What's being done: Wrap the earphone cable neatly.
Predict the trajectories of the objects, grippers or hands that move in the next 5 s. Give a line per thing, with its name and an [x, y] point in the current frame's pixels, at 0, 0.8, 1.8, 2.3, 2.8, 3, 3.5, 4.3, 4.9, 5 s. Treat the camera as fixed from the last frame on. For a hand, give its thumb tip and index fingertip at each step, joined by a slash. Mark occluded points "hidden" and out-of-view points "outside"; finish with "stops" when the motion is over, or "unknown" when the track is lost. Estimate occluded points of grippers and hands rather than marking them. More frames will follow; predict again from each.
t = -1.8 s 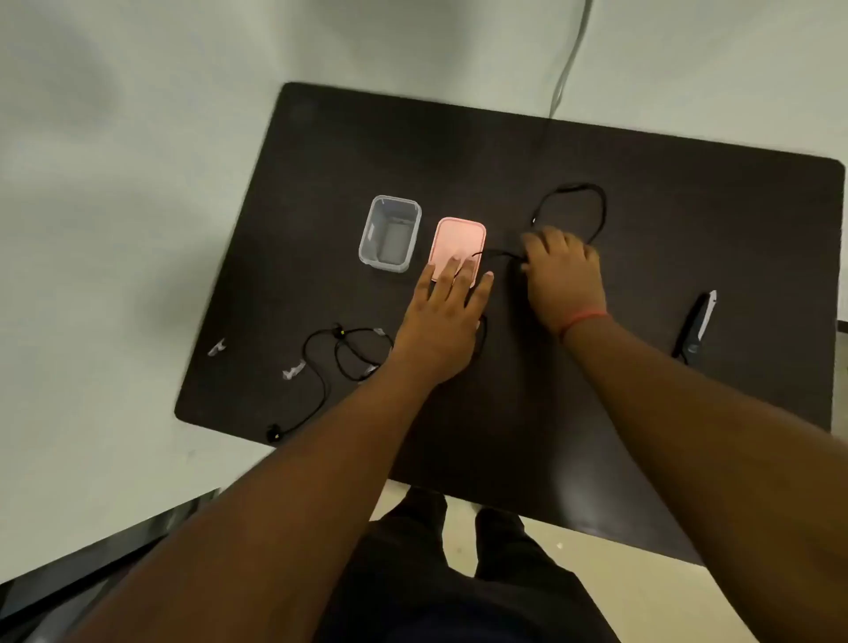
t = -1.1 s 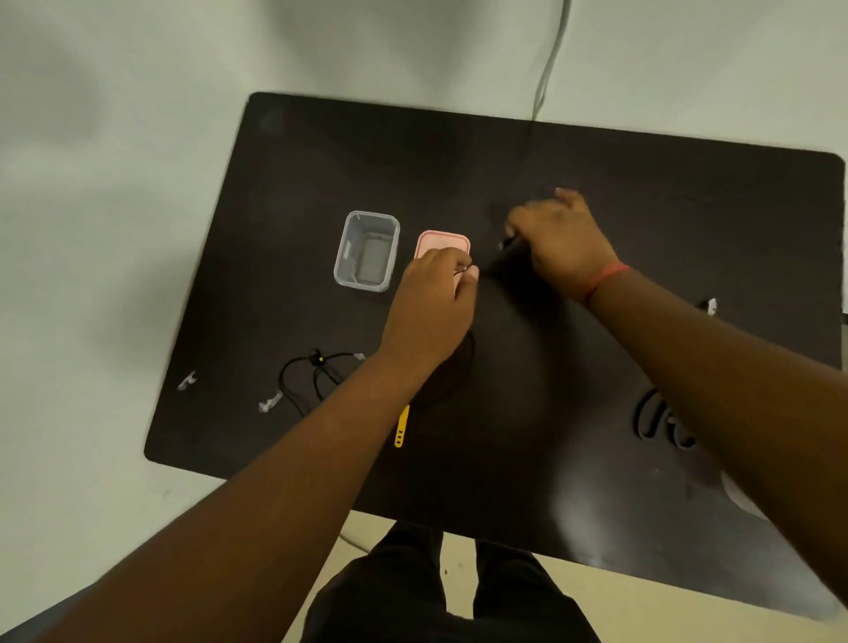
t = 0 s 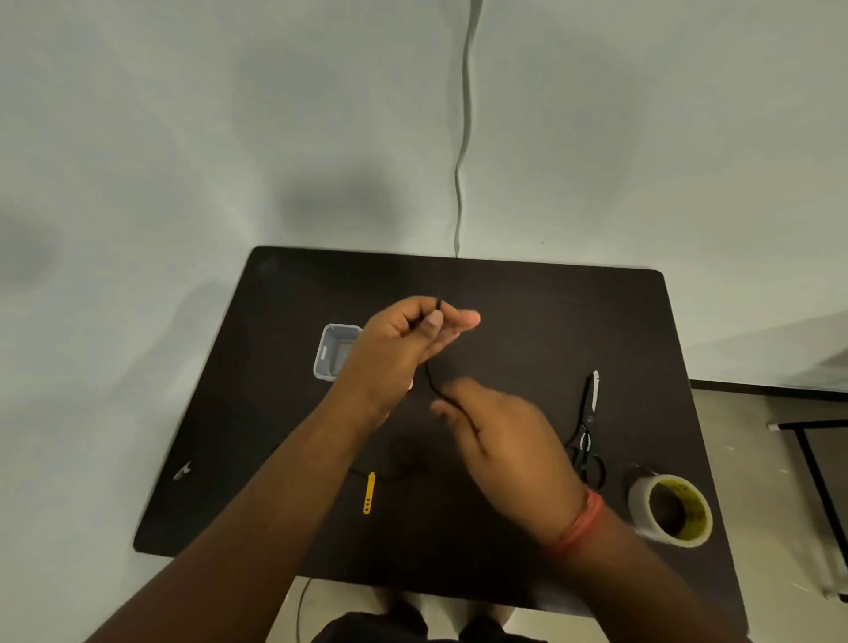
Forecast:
black earphones with yellow tie: [431, 378] [464, 393] [455, 356] [452, 374] [436, 287] [420, 273] [476, 386] [473, 397] [438, 311] [425, 310]
left hand: [434, 316]/[460, 318] [459, 380]/[483, 390] [443, 333]/[475, 341] [450, 354]/[474, 372] [411, 265]/[449, 271] [398, 243]/[431, 242] [466, 366]/[495, 386] [472, 376]/[485, 395] [429, 284]/[447, 291] [430, 294]/[442, 295]
right hand: [434, 407]/[440, 409] [478, 333]/[475, 341] [458, 368]/[454, 390] [467, 336]/[468, 335] [433, 382]/[432, 391] [413, 423]/[426, 422] [495, 308]/[489, 321] [479, 366]/[483, 358] [439, 391]/[428, 405] [437, 396]/[428, 400]

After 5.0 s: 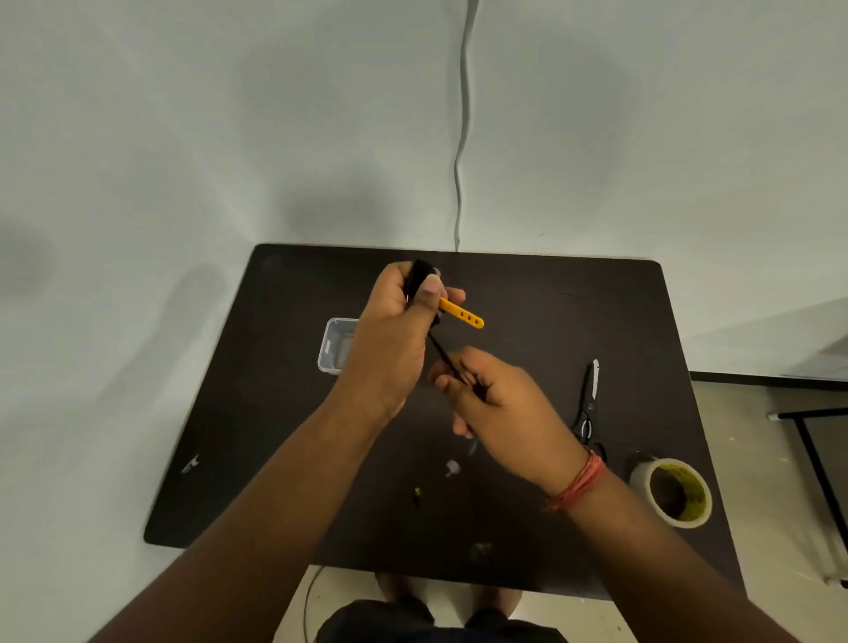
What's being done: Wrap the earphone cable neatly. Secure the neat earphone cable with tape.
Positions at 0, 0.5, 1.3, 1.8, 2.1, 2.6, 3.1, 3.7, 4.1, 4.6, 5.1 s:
black earphones with yellow tie: [429, 294] [469, 377] [431, 333] [470, 397] [480, 414] [516, 437] [566, 471] [473, 411] [452, 437] [439, 430] [451, 424]
roll of clear tape: [670, 492] [670, 492] [670, 492] [670, 492] [670, 492] [702, 490] [718, 498] [622, 465] [531, 448] [502, 432] [503, 439]
left hand: [434, 277]/[445, 279] [463, 351]/[484, 373] [429, 312]/[442, 317] [464, 374]/[477, 397] [478, 401]/[490, 419] [521, 416]/[527, 428] [572, 454]/[574, 466] [480, 404]/[485, 402] [466, 442]/[460, 431] [458, 443]/[447, 427] [465, 436]/[454, 422]
right hand: [442, 377]/[434, 380] [471, 350]/[479, 337] [446, 398]/[441, 393] [479, 384]/[470, 369] [483, 411]/[484, 382] [675, 482]/[673, 473] [675, 537]/[663, 512] [597, 491]/[588, 480] [557, 464]/[539, 457] [537, 448]/[516, 445] [532, 450]/[516, 444]

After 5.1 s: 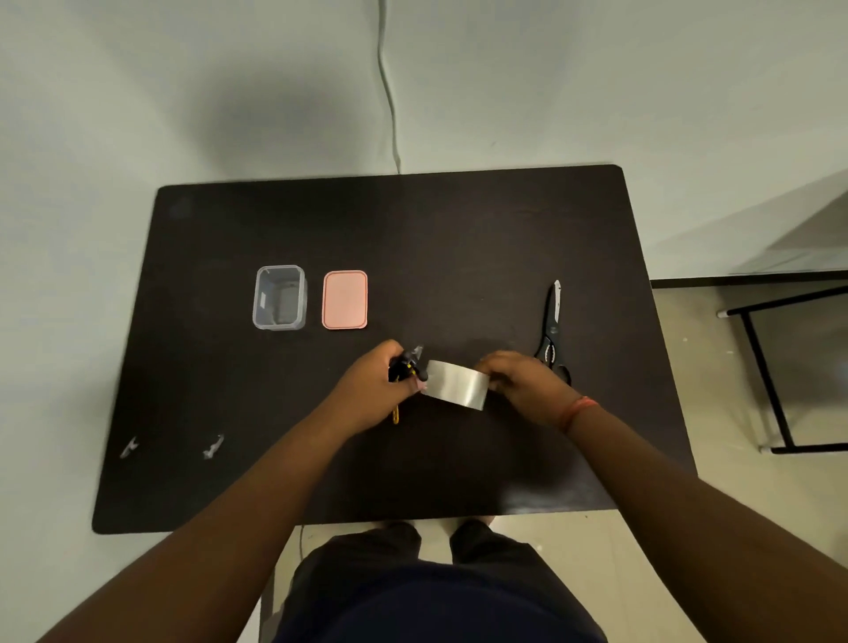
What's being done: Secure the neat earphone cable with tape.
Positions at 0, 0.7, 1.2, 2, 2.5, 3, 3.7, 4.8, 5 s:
black earphones with yellow tie: [405, 370] [422, 378] [406, 386] [400, 391] [394, 394] [392, 396] [391, 395] [423, 374] [427, 378]
roll of clear tape: [456, 384] [473, 389] [465, 389] [455, 390] [451, 389] [451, 388] [450, 388] [461, 378] [461, 378]
black scissors: [551, 334] [556, 336] [555, 333] [553, 334] [486, 450] [442, 479] [433, 478] [579, 392] [563, 346]
left hand: [422, 381]/[409, 368] [441, 388]/[429, 377] [429, 394]/[419, 380] [418, 398]/[412, 381] [410, 398]/[407, 384] [408, 396]/[406, 387] [405, 398]/[405, 385] [437, 384]/[426, 375] [438, 388]/[427, 378]
right hand: [494, 384]/[478, 380] [539, 381]/[560, 375] [556, 383]/[575, 373] [566, 376]/[587, 371] [502, 470]/[478, 521] [449, 494]/[436, 546] [434, 503]/[427, 538] [570, 425]/[568, 438] [562, 383]/[580, 392]

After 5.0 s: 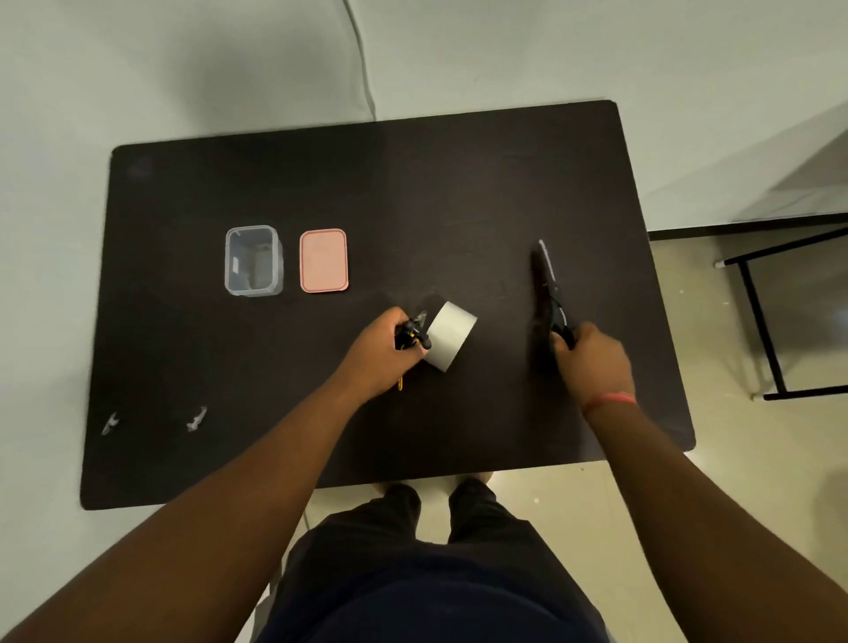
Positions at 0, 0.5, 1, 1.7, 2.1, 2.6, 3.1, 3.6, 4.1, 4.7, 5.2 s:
black earphones with yellow tie: [412, 337] [413, 336] [415, 335] [364, 330] [366, 345] [387, 337] [374, 330] [374, 316] [391, 317] [397, 340] [406, 353]
roll of clear tape: [448, 335] [448, 335] [448, 335] [500, 271] [504, 280] stops
left hand: [424, 347]/[413, 336] [428, 345]/[414, 338] [427, 344]/[417, 333] [392, 330]/[377, 325] [386, 348]/[381, 337] [411, 347]/[410, 334] [403, 330]/[396, 325] [378, 321]/[380, 310] [391, 328]/[395, 316] [407, 348]/[413, 346] [417, 363]/[416, 360]
right hand: [554, 336]/[573, 344] [542, 328]/[560, 332] [495, 323]/[473, 280] [504, 305]/[501, 275] [522, 311]/[515, 293] [412, 359]/[404, 341] [440, 329]/[431, 334] [429, 336]/[423, 332] [405, 321]/[396, 317] [422, 338]/[397, 311] [428, 347]/[411, 333]

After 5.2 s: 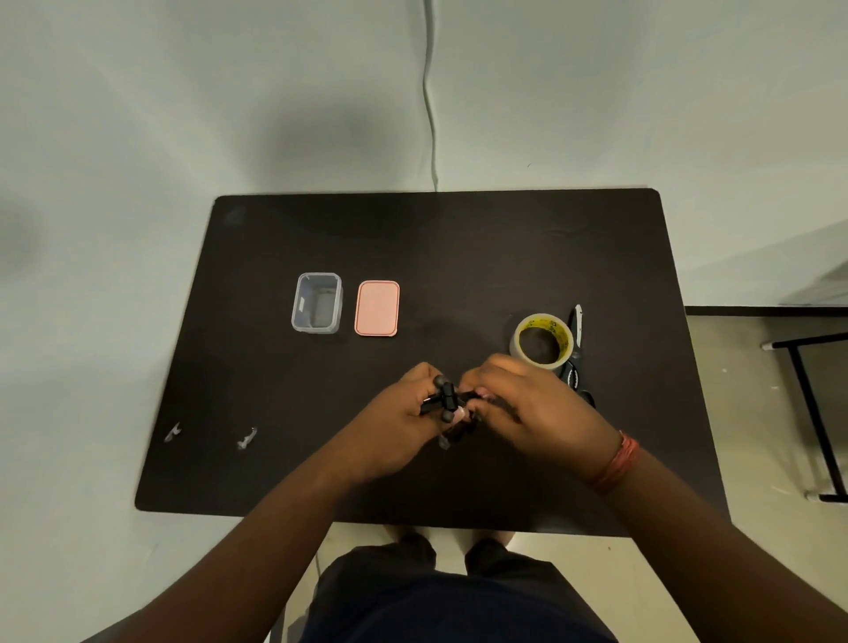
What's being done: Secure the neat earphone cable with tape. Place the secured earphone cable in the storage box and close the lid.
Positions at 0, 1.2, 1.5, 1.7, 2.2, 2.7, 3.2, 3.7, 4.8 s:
black earphones with yellow tie: [450, 404] [306, 306] [306, 299] [310, 299] [310, 299] [313, 296] [317, 300] [299, 296] hidden
pink box lid: [376, 308] [376, 308] [376, 308] [376, 308] [376, 308] [370, 304] [361, 310] [341, 293] [304, 296]
left hand: [459, 414]/[458, 412] [302, 298]/[303, 283] [294, 294]/[299, 280] [297, 296]/[300, 292] [298, 317]/[308, 295] [311, 320]/[315, 311] [315, 331]/[322, 323] [302, 318]/[308, 306] [277, 278]/[279, 267]
right hand: [471, 402]/[457, 387] [318, 292]/[321, 294] [310, 279]/[313, 282] [315, 279]/[321, 284] [323, 290]/[329, 288] [385, 285]/[396, 277] [380, 304]/[384, 297] [347, 284]/[349, 279] [326, 282]/[326, 288]

